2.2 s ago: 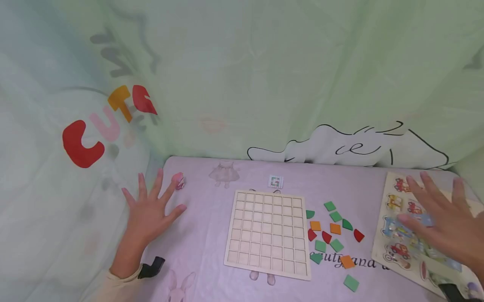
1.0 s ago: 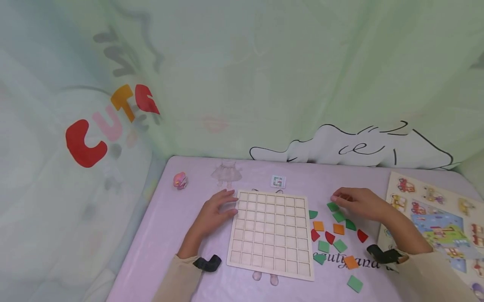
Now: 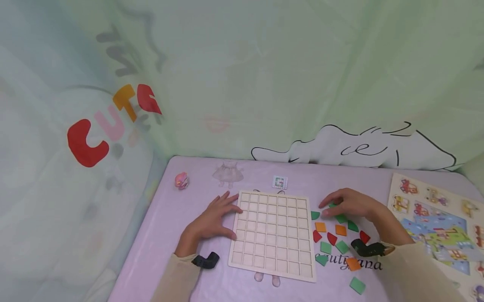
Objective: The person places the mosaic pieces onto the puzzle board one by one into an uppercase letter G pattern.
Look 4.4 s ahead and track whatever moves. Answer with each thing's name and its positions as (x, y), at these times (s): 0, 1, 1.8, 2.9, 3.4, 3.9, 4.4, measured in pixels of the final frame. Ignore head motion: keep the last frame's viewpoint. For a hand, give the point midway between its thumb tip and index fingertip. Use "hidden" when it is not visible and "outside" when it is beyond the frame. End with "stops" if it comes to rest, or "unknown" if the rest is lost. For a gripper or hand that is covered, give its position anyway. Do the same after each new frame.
green quarter-circle mosaic piece: (315, 215) (317, 216) (320, 206) (286, 208) stops
right hand: (332, 210) (330, 214) (326, 202) (294, 203) stops

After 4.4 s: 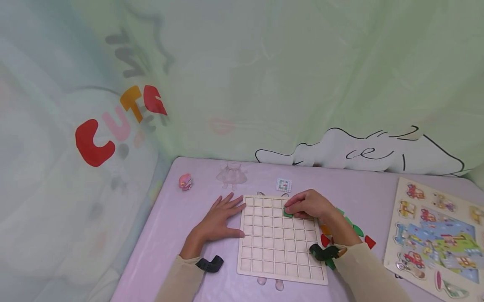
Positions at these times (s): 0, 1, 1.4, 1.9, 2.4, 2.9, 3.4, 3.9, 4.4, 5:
orange square mosaic piece: (324, 230) (324, 230) (324, 230) (324, 230) (324, 230) (326, 230) (326, 230) (326, 229) (327, 230) (307, 219)
right hand: (295, 208) (295, 210) (296, 210) (311, 207) (335, 221) (337, 229) (337, 229) (338, 230) (338, 228) (318, 216)

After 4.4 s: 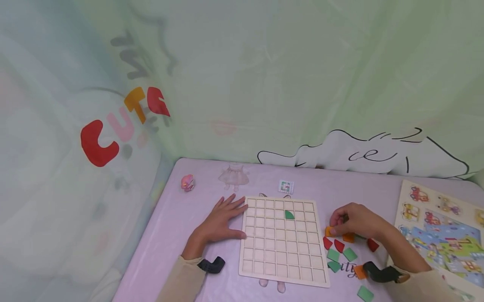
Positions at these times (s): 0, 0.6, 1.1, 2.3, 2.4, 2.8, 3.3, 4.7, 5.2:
orange square mosaic piece: (329, 232) (309, 221) (289, 212) (284, 212) (283, 212) (279, 214) stops
right hand: (341, 230) (320, 217) (301, 209) (294, 207) (294, 207) (291, 210) (291, 210) (308, 205) (346, 207)

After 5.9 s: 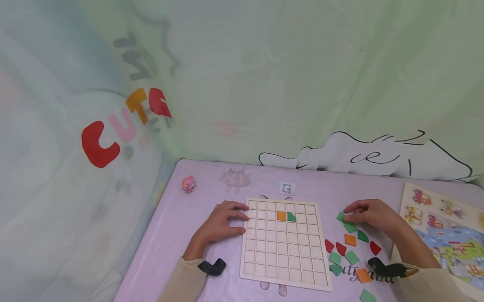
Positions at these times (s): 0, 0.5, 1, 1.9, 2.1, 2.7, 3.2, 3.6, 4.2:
green square mosaic piece: (342, 217) (341, 217) (341, 219) (340, 216) (336, 214) (304, 209) (284, 211) (272, 212) (270, 214)
right hand: (354, 214) (353, 217) (355, 220) (354, 217) (349, 215) (316, 208) (295, 208) (286, 210) (282, 212)

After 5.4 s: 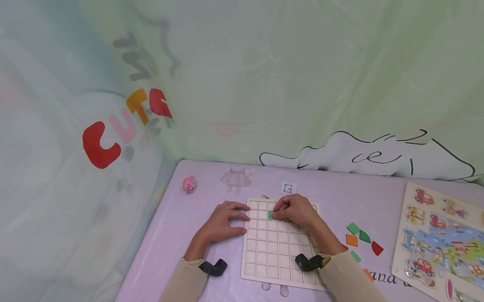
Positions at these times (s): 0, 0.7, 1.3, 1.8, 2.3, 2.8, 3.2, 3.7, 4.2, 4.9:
green quarter-circle mosaic piece: (365, 237) (365, 237) (365, 237) (365, 237) (365, 237) (365, 237) (363, 236) (356, 230) stops
right hand: (285, 213) (285, 212) (296, 209) (328, 208) (358, 218) (369, 228) (370, 232) (368, 229) stops

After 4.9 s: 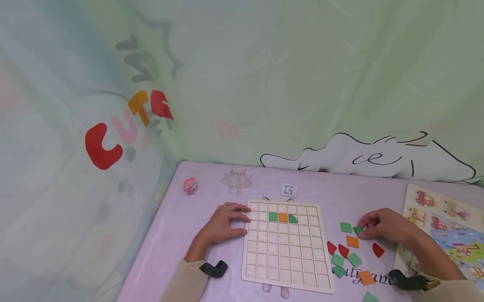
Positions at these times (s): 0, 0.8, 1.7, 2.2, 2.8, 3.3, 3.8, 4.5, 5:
green quarter-circle mosaic piece: (358, 232) (325, 217) (273, 215) (264, 216) stops
right hand: (368, 229) (333, 218) (285, 213) (277, 212) (276, 214) (276, 214) (277, 215) (277, 214) (284, 209)

